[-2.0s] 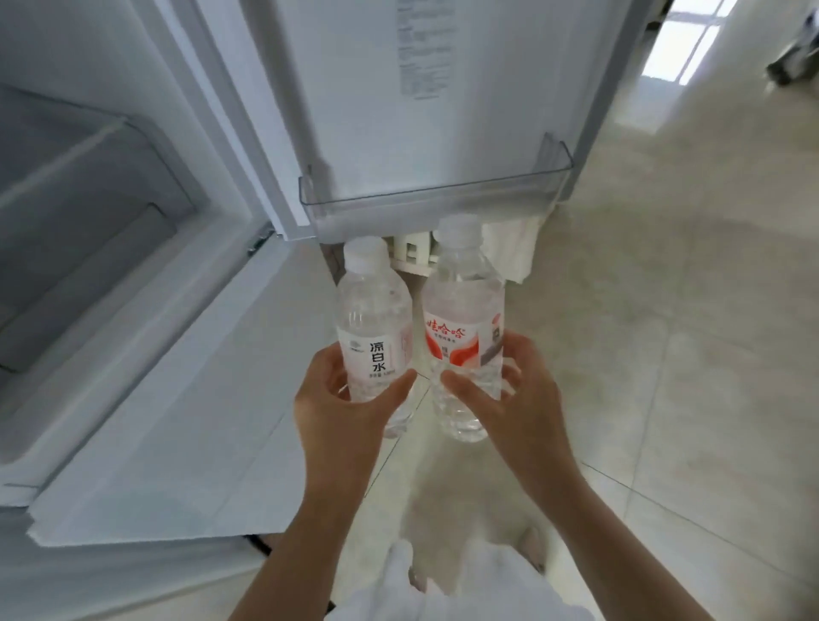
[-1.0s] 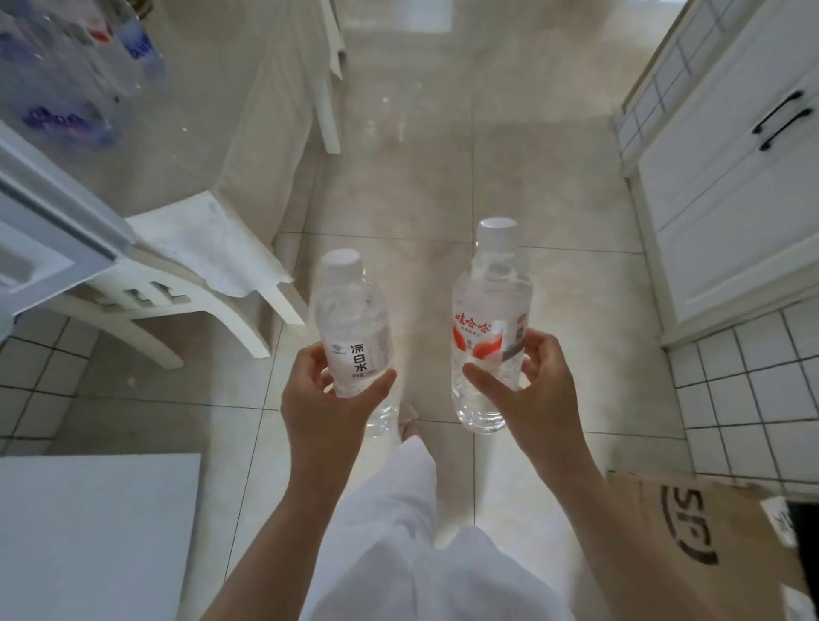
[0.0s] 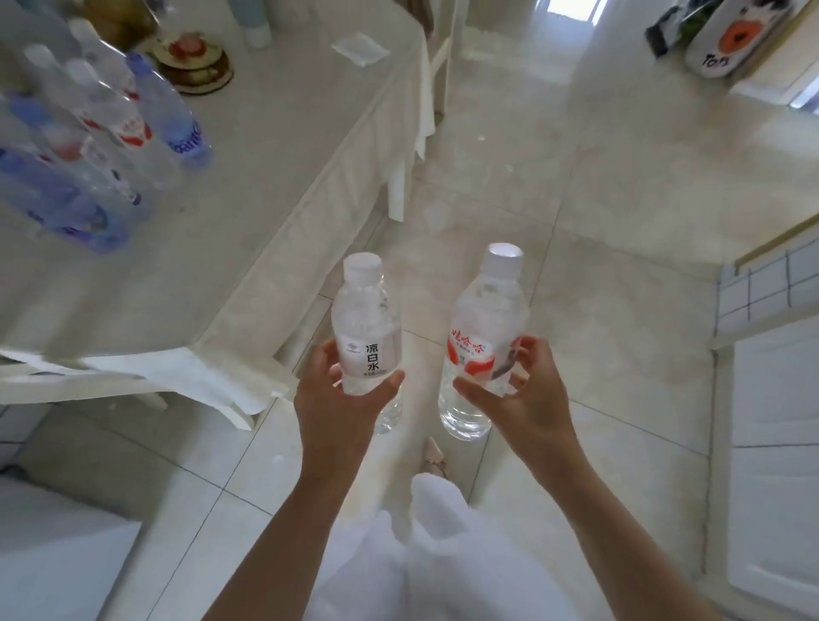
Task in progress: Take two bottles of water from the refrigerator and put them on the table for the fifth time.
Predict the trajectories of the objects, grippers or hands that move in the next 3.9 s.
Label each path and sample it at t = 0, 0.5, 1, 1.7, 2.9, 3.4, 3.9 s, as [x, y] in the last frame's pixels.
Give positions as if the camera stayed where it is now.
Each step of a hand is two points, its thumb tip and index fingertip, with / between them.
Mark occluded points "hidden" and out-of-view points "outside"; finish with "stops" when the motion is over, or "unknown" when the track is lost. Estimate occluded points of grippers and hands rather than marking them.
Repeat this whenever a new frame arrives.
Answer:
clear water bottle with black-lettered white label: [367, 347] [320, 229] [195, 129] [143, 113] [159, 140] stops
clear water bottle with red and white label: [484, 346] [405, 176] [264, 75] [183, 64] [191, 103] stops
left hand: [399, 379]/[355, 349] [355, 260]/[303, 244] [241, 166]/[188, 152] [190, 141]/[139, 136] [197, 157]/[149, 159] [183, 176]/[157, 174] [206, 221]/[201, 218]
right hand: [454, 390]/[497, 345] [393, 225]/[420, 193] [269, 131]/[293, 101] [204, 114]/[204, 77] [210, 144]/[204, 115] [220, 147]/[221, 118] [234, 181]/[230, 173]

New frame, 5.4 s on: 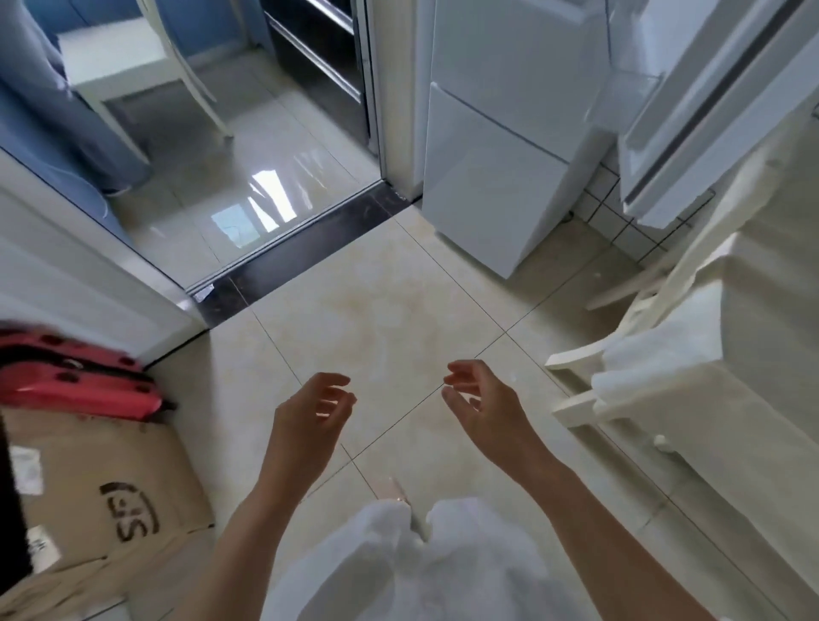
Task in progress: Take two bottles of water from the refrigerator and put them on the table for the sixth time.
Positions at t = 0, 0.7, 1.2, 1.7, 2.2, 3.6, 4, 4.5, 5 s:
left hand: [349, 399]/[352, 386] [368, 198]/[373, 185] [417, 40]/[422, 25] outside outside outside outside outside outside
right hand: [445, 388]/[448, 367] [428, 187]/[434, 175] [465, 27]/[478, 17] outside outside outside outside outside outside

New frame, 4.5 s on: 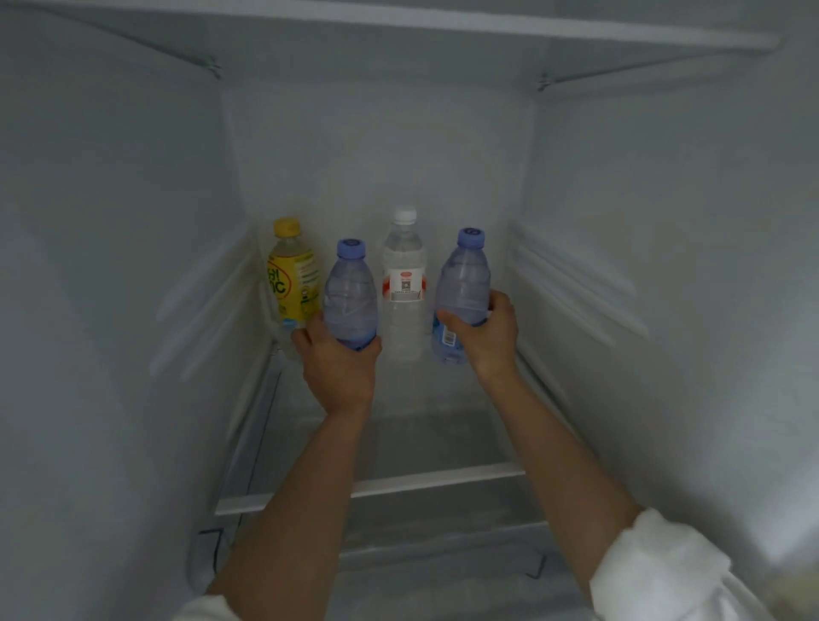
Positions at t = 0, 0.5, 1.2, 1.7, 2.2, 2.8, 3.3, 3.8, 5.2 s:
blue Ganten water bottle: [351, 311] [332, 328] outside hidden hidden hidden hidden hidden outside
blue Ganten water bottle: [461, 298] [473, 335] outside hidden hidden hidden hidden hidden outside
left hand: [385, 338]/[332, 319] [375, 363]/[318, 344] outside unknown
right hand: [440, 312]/[471, 299] [444, 354]/[491, 338] outside unknown

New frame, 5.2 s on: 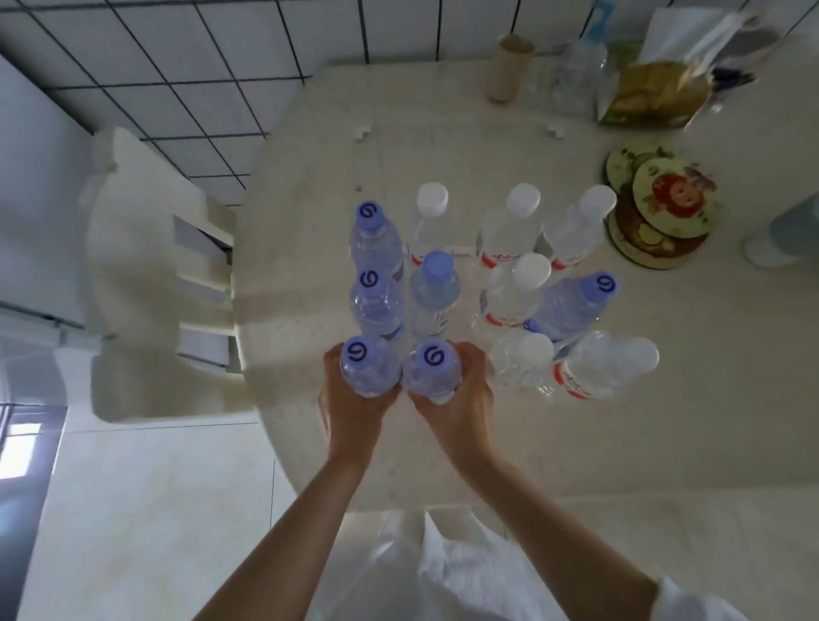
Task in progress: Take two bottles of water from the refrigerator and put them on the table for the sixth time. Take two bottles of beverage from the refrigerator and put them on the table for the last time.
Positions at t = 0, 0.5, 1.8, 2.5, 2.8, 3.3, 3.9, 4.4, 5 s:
blue Ganten water bottle: [370, 368] [378, 370] [384, 357] [384, 357] [384, 357] hidden hidden hidden hidden
blue Ganten water bottle: [433, 370] [440, 365] [445, 333] [445, 333] [445, 333] hidden hidden hidden hidden
left hand: [404, 381]/[364, 358] [407, 383]/[370, 353] [314, 589]/[310, 570] outside outside outside outside outside outside
right hand: [411, 387]/[449, 354] [409, 381]/[453, 344] [415, 596]/[424, 553] outside outside outside outside outside outside

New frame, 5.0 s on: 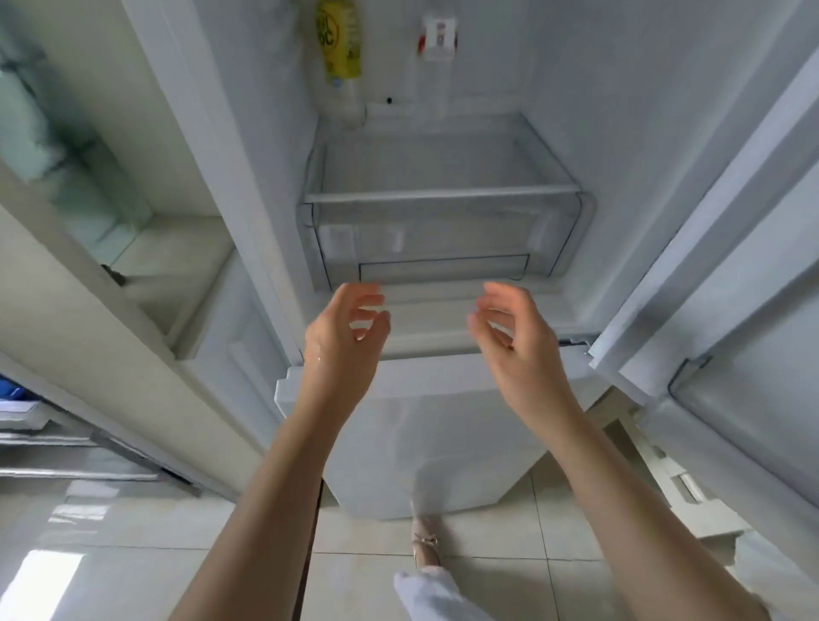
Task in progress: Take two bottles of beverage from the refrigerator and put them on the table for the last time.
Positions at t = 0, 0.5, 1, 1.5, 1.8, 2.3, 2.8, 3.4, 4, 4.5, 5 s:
yellow-labeled drink bottle with yellow cap: [340, 51] [340, 51] [336, 57] [336, 65] [345, 69] [363, 52] [419, 138] [584, 468] outside outside outside
clear water bottle with red and white label: [436, 45] [436, 45] [438, 37] [438, 44] [442, 45] outside [553, 138] outside hidden hidden hidden
left hand: [381, 312]/[382, 293] [378, 92]/[354, 66] [376, 54]/[325, 44] [364, 57]/[329, 54] [373, 60]/[337, 53] [395, 39]/[349, 22] [451, 151]/[397, 123] [629, 563]/[592, 481] outside outside outside
right hand: [471, 315]/[483, 287] [454, 88]/[472, 71] [420, 55]/[461, 38] [418, 67]/[452, 51] [415, 65]/[452, 46] [437, 33]/outside [477, 188]/[553, 140] outside unknown

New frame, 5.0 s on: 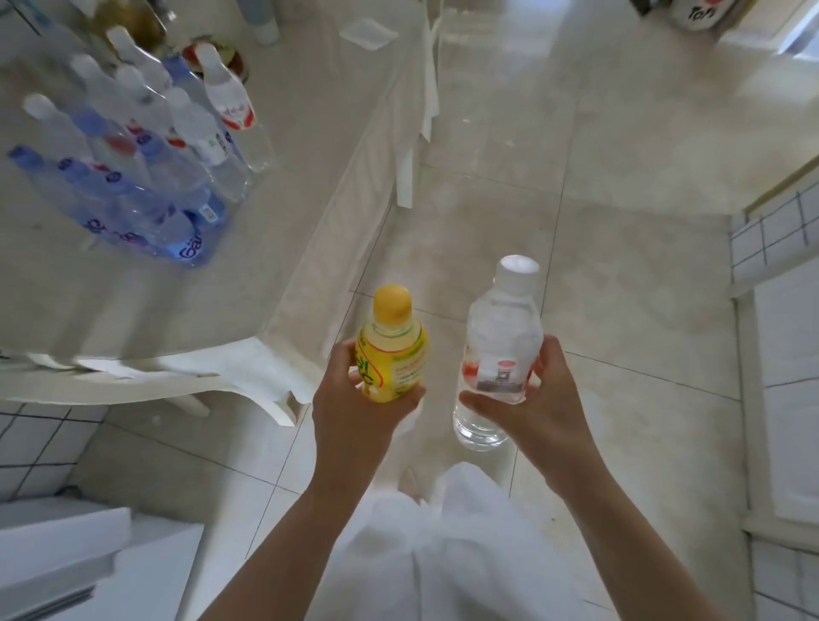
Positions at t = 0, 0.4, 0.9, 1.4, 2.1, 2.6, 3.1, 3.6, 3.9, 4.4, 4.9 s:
yellow-labeled drink bottle with yellow cap: [390, 359] [412, 252] [375, 202] [273, 146] [251, 152] [255, 160] [255, 162] [252, 153] stops
clear water bottle with red and white label: [498, 357] [494, 223] [441, 140] [336, 105] [280, 113] [279, 129] [281, 132] [276, 122] stops
left hand: [424, 389]/[377, 353] [449, 266]/[398, 248] [412, 206]/[367, 202] [307, 148]/[262, 145] [276, 149]/[233, 148] [276, 155]/[235, 160] [280, 157]/[238, 159] [277, 164]/[238, 154] [280, 175]/[256, 171] [370, 198]/[359, 192] [379, 289]/[367, 281]
right hand: [459, 404]/[506, 342] [477, 260]/[498, 205] [436, 175]/[441, 119] [333, 133]/[332, 85] [283, 132]/[270, 97] [285, 145]/[269, 113] [287, 148]/[268, 116] [281, 135]/[276, 108] [307, 127]/[294, 105] [370, 143]/[355, 132] [354, 206]/[336, 208]

